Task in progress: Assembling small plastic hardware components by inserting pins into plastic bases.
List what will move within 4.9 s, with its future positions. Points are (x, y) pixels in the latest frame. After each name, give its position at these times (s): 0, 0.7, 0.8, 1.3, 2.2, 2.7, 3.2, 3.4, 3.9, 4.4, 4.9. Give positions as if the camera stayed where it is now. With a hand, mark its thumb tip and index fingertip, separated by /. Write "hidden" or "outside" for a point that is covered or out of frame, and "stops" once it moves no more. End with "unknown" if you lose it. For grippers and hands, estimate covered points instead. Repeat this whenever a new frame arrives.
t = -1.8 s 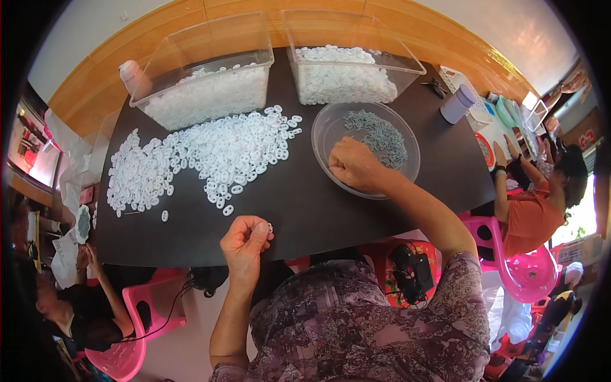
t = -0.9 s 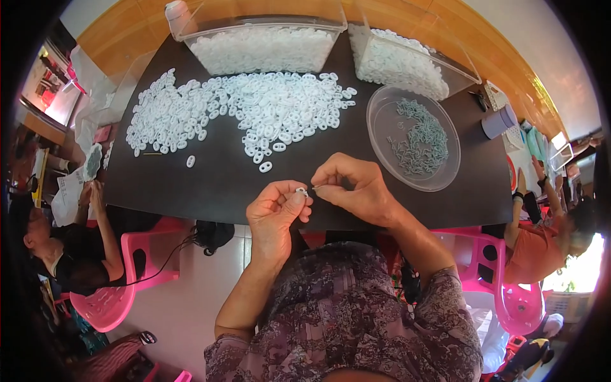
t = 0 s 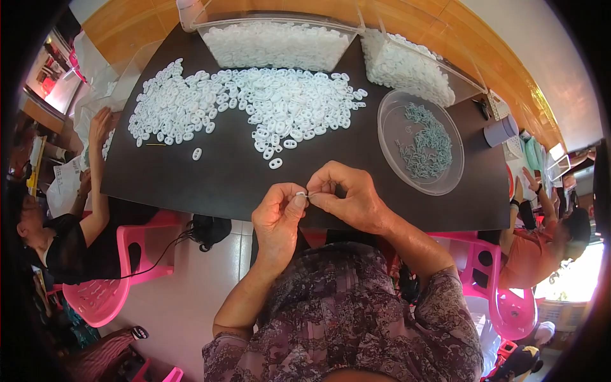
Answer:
white oval plastic base: (301, 195) (298, 196) (296, 196) (269, 191) (280, 189) (282, 191) (282, 193) (282, 191) (286, 189) (295, 191) (292, 199)
white oval two-hole plastic piece: (276, 163) (276, 163) (276, 163) (275, 164) (291, 174) (290, 180) (288, 183) (287, 185) (287, 184) (294, 186) (291, 193)
small grey pin: (308, 196) (291, 192) (289, 192) (277, 190) (287, 185) (287, 188) hidden hidden hidden hidden hidden
left hand: (303, 195)/(304, 193) (298, 197)/(298, 196) (296, 197)/(297, 197) (268, 191)/(271, 187) (279, 191)/(279, 181) (283, 191)/(281, 183) (285, 196)/(281, 185) (284, 195)/(280, 182) (283, 190)/(281, 174) (284, 189)/(286, 176) (286, 196)/(284, 182)
right hand: (313, 197)/(315, 189) (303, 197)/(305, 190) (301, 197)/(303, 191) (289, 167)/(285, 159) (298, 173)/(291, 173) (297, 179)/(290, 177) (295, 184)/(291, 177) (296, 185)/(291, 178) (296, 195)/(288, 178) (299, 195)/(295, 175) (298, 199)/(295, 184)

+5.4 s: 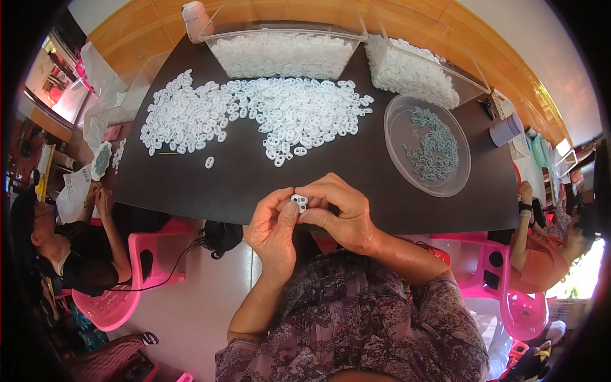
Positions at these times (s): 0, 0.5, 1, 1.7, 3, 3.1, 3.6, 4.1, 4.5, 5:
white oval plastic base: (301, 206) (301, 208) (299, 207) (296, 210) (309, 209) (329, 196) hidden hidden hidden hidden
white oval two-hole plastic piece: (299, 201) (299, 203) (297, 202) (295, 204) (309, 207) (329, 195) hidden hidden hidden hidden
left hand: (293, 204)/(290, 192) (292, 209)/(291, 197) (289, 208)/(289, 198) (286, 210)/(287, 198) (296, 209)/(301, 198) (294, 199)/(296, 186) (281, 162)/(284, 154) (286, 161)/(284, 162) (296, 173)/(297, 176) (303, 179)/(307, 173)
right hand: (305, 212)/(301, 193) (305, 214)/(301, 193) (302, 214)/(300, 193) (299, 216)/(300, 198) (315, 211)/(318, 200) (337, 194)/(339, 187) (442, 48)/(443, 43) (434, 54)/(433, 49) (438, 79)/(437, 74) (404, 148)/(406, 145)

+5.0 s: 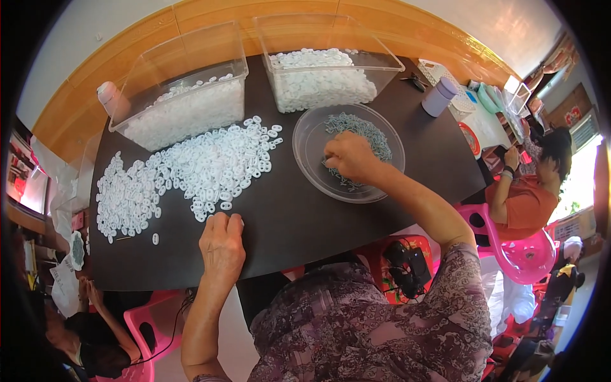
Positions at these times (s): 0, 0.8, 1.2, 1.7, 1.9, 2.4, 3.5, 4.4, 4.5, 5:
white oval plastic base: hidden (239, 229) (241, 239) (245, 241) (247, 246) (240, 247) (244, 252) (242, 253) stops
left hand: (238, 228)/(238, 222) (241, 228)/(236, 226) (237, 237)/(240, 234) (239, 241)/(242, 239) (238, 242)/(240, 237) (239, 247)/(239, 238) (244, 252)/(229, 232) (244, 255)/(227, 234) (245, 255)/(227, 235) (238, 254)/(221, 236)
right hand: (330, 161)/(331, 157) (308, 169)/(307, 168) (322, 161)/(316, 159) (262, 232)/(255, 232) (256, 240)/(250, 239) (251, 244)/(247, 236) (252, 249)/(249, 242) (249, 249)/(247, 247) (249, 249)/(246, 248) (245, 239)/(240, 237)

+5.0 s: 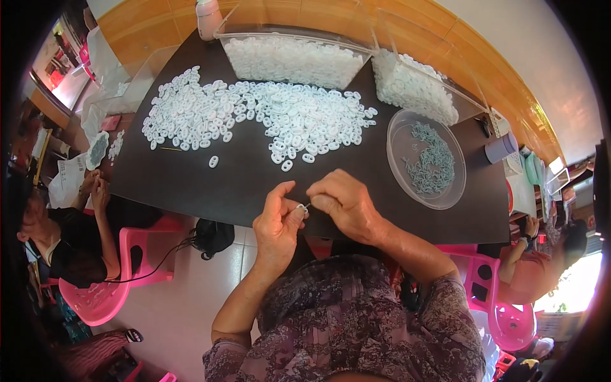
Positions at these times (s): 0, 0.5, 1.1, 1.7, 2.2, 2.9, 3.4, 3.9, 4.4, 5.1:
white oval plastic base: (303, 209) (289, 206) (297, 202) (312, 202) (312, 201) (313, 202) (317, 202) (320, 207) stops
white oval two-hole plastic piece: (308, 159) (310, 168) (311, 181) (319, 189) (314, 193) (314, 197) (315, 196) (320, 202) stops
small grey pin: (308, 205) (294, 201) (302, 197) (317, 197) hidden hidden hidden hidden hidden hidden
left hand: (302, 209)/(293, 184) (290, 205)/(281, 184) (299, 202)/(292, 181) (313, 202)/(306, 181) (313, 201)/(305, 181) (313, 201)/(311, 185) (306, 200)/(307, 185) (312, 206)/(313, 193) (317, 206)/(317, 192) (314, 208)/(317, 197)
right hand: (319, 196)/(315, 193) (321, 171)/(313, 165) (316, 181)/(318, 175) (324, 187)/(318, 183) (321, 192)/(317, 190) (323, 198)/(317, 191) (320, 208)/(319, 188) (323, 211)/(323, 192) (325, 212)/(326, 194) (323, 217)/(328, 194)

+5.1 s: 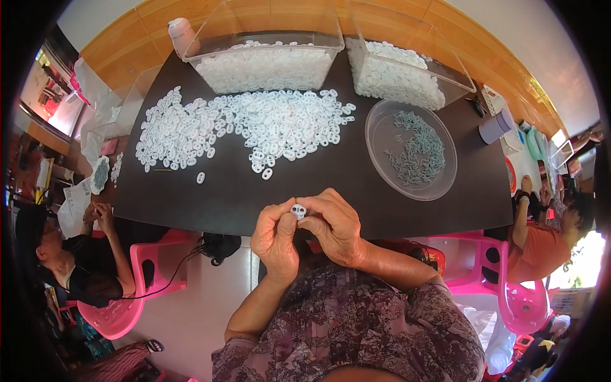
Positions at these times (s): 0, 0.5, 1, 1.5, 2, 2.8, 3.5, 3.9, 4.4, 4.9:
white oval plastic base: hidden hidden hidden hidden hidden hidden hidden (264, 176) (270, 175) (280, 177)
white oval two-hole plastic piece: (266, 174) (266, 174) (266, 174) (266, 174) (266, 174) (266, 174) (266, 174) (263, 189) (265, 192) hidden
left hand: (291, 214)/(293, 203) (295, 213)/(296, 203) (294, 211)/(297, 205) (294, 209)/(299, 199) (254, 188)/(253, 180) (256, 175)/(256, 166) (266, 169)/(255, 174) (256, 179)/(253, 173) (265, 178)/(261, 173) (275, 181)/(276, 166)
right hand: (301, 221)/(302, 200) (304, 216)/(307, 198) (308, 211)/(308, 197) (308, 209)/(309, 198) (414, 78)/(418, 69) (409, 97)/(408, 89) (407, 136)/(406, 131) (400, 147)/(400, 141) (358, 175)/(358, 169) (286, 177)/(289, 177)

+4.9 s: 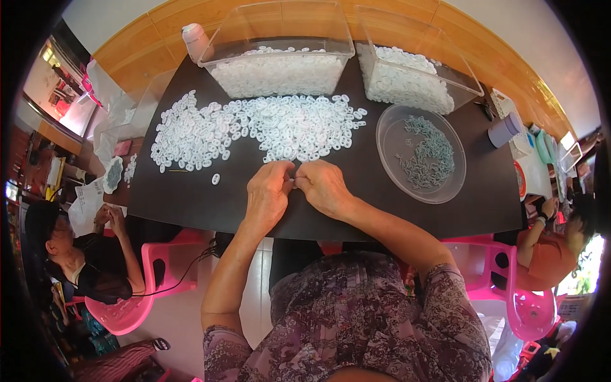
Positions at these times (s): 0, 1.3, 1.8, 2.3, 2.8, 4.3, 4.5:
white oval plastic base: (292, 180) (334, 201) (333, 201) (324, 203) (325, 197) (314, 207) (311, 206)
left hand: (288, 184)/(289, 169) (331, 198)/(331, 194) (334, 202)/(333, 194) (326, 204)/(324, 200) (326, 197)/(327, 192) (316, 208)/(316, 203) (310, 207)/(312, 201)
right hand: (298, 180)/(301, 180) (397, 154)/(397, 153) (379, 151)/(380, 150) (387, 153)/(388, 149) (396, 156)/(395, 151) (320, 205)/(321, 200) (321, 202)/(320, 199)

